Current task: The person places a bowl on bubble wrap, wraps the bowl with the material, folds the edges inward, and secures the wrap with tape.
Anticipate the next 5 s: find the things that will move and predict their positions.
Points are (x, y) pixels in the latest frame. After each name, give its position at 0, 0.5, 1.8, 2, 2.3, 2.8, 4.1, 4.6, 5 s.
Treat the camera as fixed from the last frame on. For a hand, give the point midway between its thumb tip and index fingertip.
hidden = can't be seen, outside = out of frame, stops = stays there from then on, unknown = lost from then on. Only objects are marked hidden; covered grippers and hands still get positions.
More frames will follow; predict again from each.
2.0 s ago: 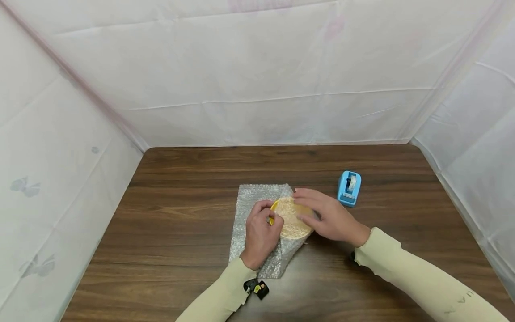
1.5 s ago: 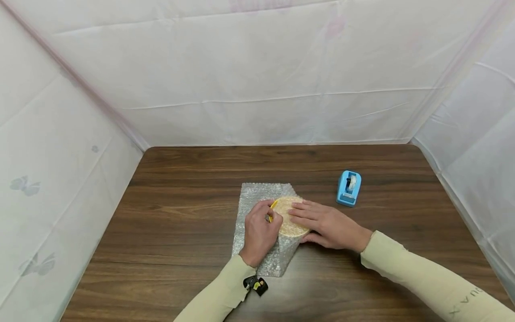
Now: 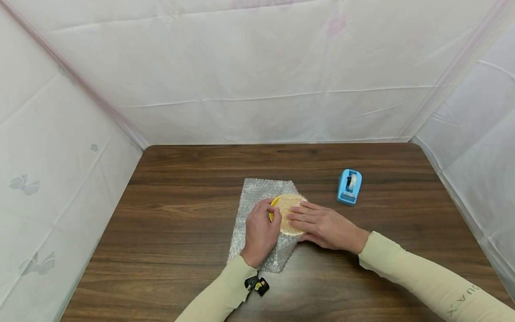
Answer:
left hand: (271, 211) (265, 210) (243, 184) (243, 182) (248, 184) (258, 176) (285, 201) (285, 207) (284, 208)

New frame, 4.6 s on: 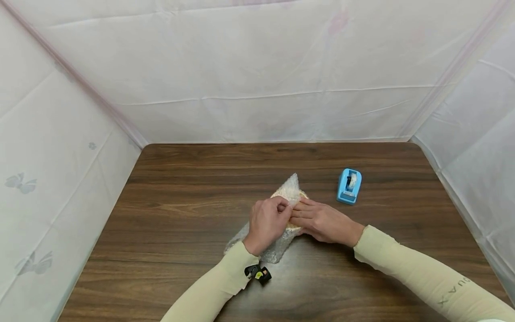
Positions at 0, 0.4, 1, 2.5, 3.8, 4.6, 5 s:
left hand: (285, 206) (284, 207) (291, 207) (294, 210) (287, 207) (260, 214) (245, 235)
right hand: (287, 228) (287, 225) (290, 216) (291, 218) stops

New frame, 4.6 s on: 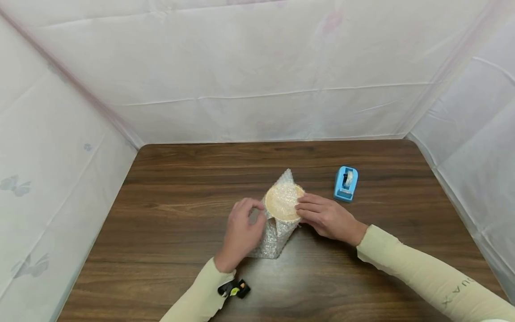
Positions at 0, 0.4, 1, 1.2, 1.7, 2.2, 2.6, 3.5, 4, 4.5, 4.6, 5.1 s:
clear bubble wrap sheet: (277, 216) (274, 216) (274, 215) (274, 215) (276, 214) (280, 210) (282, 206) (282, 204) stops
left hand: (257, 213) (242, 234) (236, 247) (237, 247) (240, 247) (248, 230) (260, 210) (274, 186) (273, 184) stops

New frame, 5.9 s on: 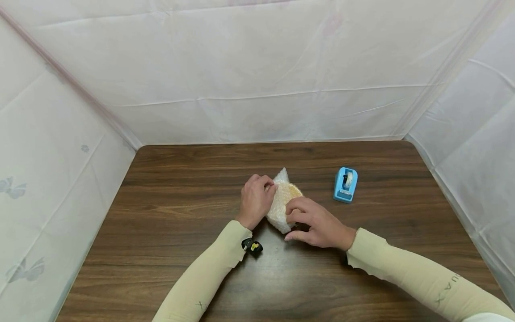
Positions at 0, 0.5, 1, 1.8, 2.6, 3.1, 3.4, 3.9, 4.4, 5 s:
left hand: (269, 186) (270, 186) (270, 186) (271, 187) (270, 187) (269, 189) (271, 204) (271, 212) stops
right hand: (282, 234) (287, 224) (289, 220) (284, 223) stops

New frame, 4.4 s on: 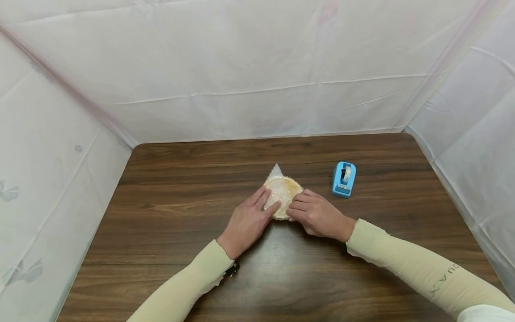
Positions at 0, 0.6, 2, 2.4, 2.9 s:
right hand: (282, 218) (282, 218) (340, 183) (341, 197) unknown

